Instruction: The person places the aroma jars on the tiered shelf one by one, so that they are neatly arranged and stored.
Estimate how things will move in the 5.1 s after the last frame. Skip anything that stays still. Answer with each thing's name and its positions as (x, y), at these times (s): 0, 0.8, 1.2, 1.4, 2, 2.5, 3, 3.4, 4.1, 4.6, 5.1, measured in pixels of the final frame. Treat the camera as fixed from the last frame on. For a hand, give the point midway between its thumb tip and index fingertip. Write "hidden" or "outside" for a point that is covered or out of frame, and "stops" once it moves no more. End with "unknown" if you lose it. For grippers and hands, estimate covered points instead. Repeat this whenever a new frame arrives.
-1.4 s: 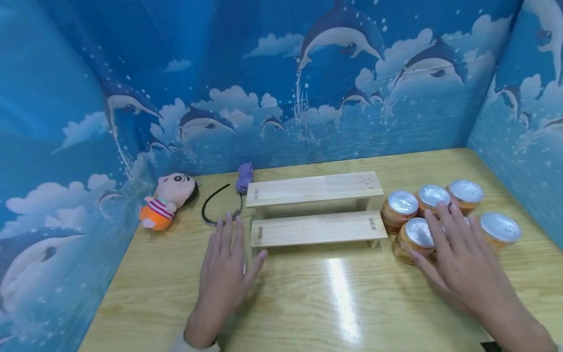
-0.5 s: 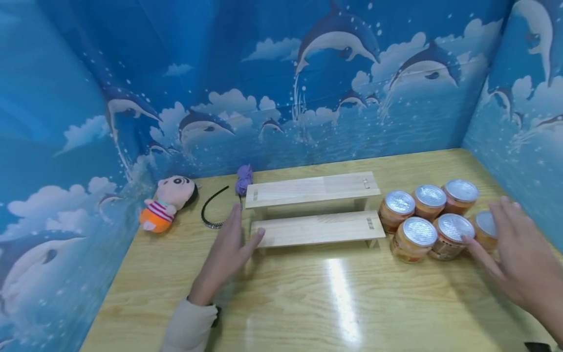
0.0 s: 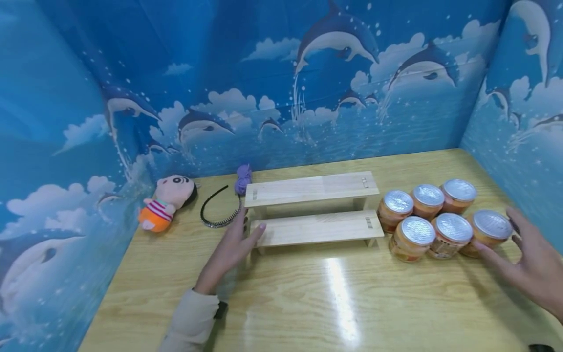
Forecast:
orange aroma jar with silver lid: (486, 233) (486, 233) (498, 228) (506, 220) (490, 175) (389, 166) (313, 176) (284, 178) (272, 178) stops
left hand: (252, 211) (261, 218) (264, 218) stops
right hand: (491, 224) (474, 236) (484, 229) (499, 215) (480, 175) (387, 165) (310, 176) (281, 179) (270, 177) (295, 175) (349, 172)

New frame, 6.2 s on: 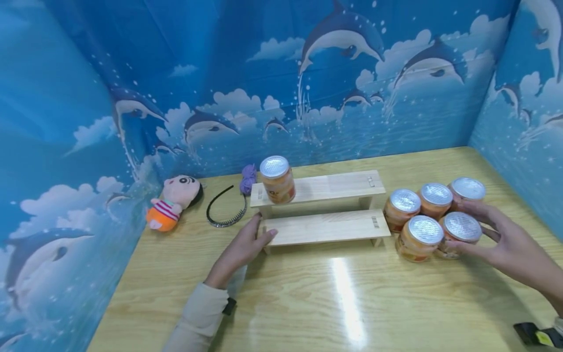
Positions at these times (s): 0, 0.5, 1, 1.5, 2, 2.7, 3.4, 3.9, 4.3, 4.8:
orange aroma jar with silver lid: (458, 234) (460, 234) (462, 234) (486, 216) (478, 192) (402, 172) (350, 171) (325, 171) (315, 172) (316, 172)
right hand: (454, 222) (455, 237) (459, 235) (478, 213) (474, 189) (399, 175) (348, 168) (322, 169) (313, 172) (325, 169)

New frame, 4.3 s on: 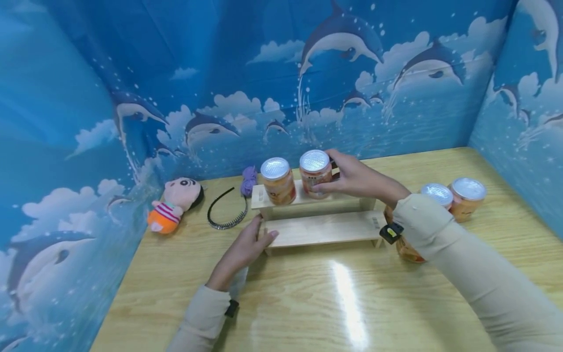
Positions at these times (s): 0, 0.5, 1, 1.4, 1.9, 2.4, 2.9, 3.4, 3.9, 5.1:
orange aroma jar with silver lid: (409, 251) (409, 251) (409, 251) (409, 251) (409, 251) (425, 241) (426, 239) (432, 219) (399, 187) (355, 168)
right hand: (313, 173) (325, 170) (365, 175) (406, 199) (426, 232) (424, 238) (426, 235) (432, 215) (400, 185) (361, 163)

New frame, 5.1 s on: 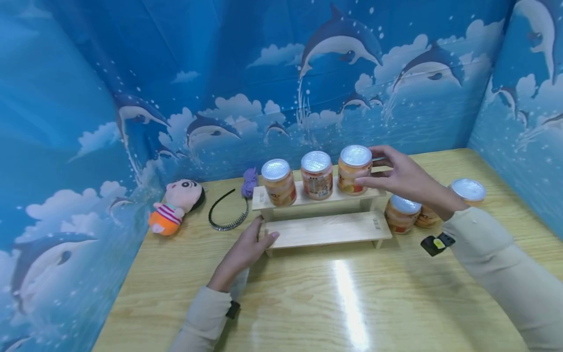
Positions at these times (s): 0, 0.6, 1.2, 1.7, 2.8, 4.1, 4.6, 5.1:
orange aroma jar with silver lid: (467, 193) (467, 193) (467, 193) (465, 200) (457, 230) (323, 224) (295, 224) (290, 225)
right hand: (361, 164) (433, 165) (467, 193) (462, 200) (461, 231) (321, 225) (293, 224) (289, 225)

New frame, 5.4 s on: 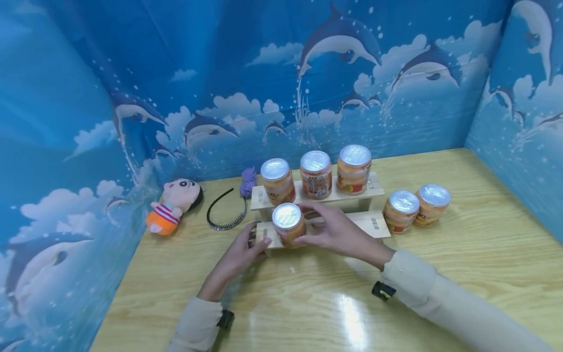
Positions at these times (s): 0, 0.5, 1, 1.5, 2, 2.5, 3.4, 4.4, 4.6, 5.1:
orange aroma jar with silver lid: (431, 204) (431, 204) (431, 204) (431, 204) (431, 204) (431, 205) (437, 224) (410, 234) (410, 232) (381, 229)
right hand: (295, 223) (329, 220) (385, 209) (434, 193) (438, 199) (431, 203) (438, 225) (411, 233) (410, 232) (380, 227)

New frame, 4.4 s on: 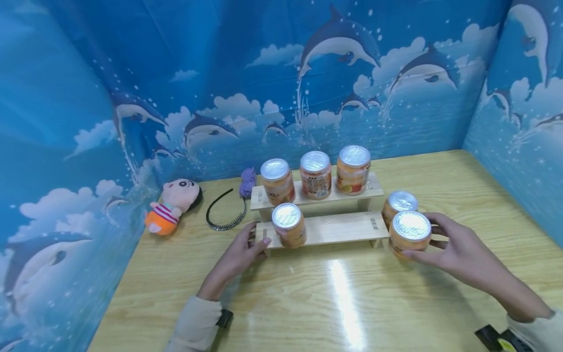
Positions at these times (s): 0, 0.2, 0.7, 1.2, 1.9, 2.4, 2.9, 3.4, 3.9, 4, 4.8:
orange aroma jar with silver lid: (409, 234) (409, 232) (380, 229) (349, 224) (325, 220) stops
right hand: (410, 233) (409, 232) (380, 227) (348, 223) (326, 219) (344, 216) (382, 209) (405, 203) (399, 206) (396, 206) (403, 207)

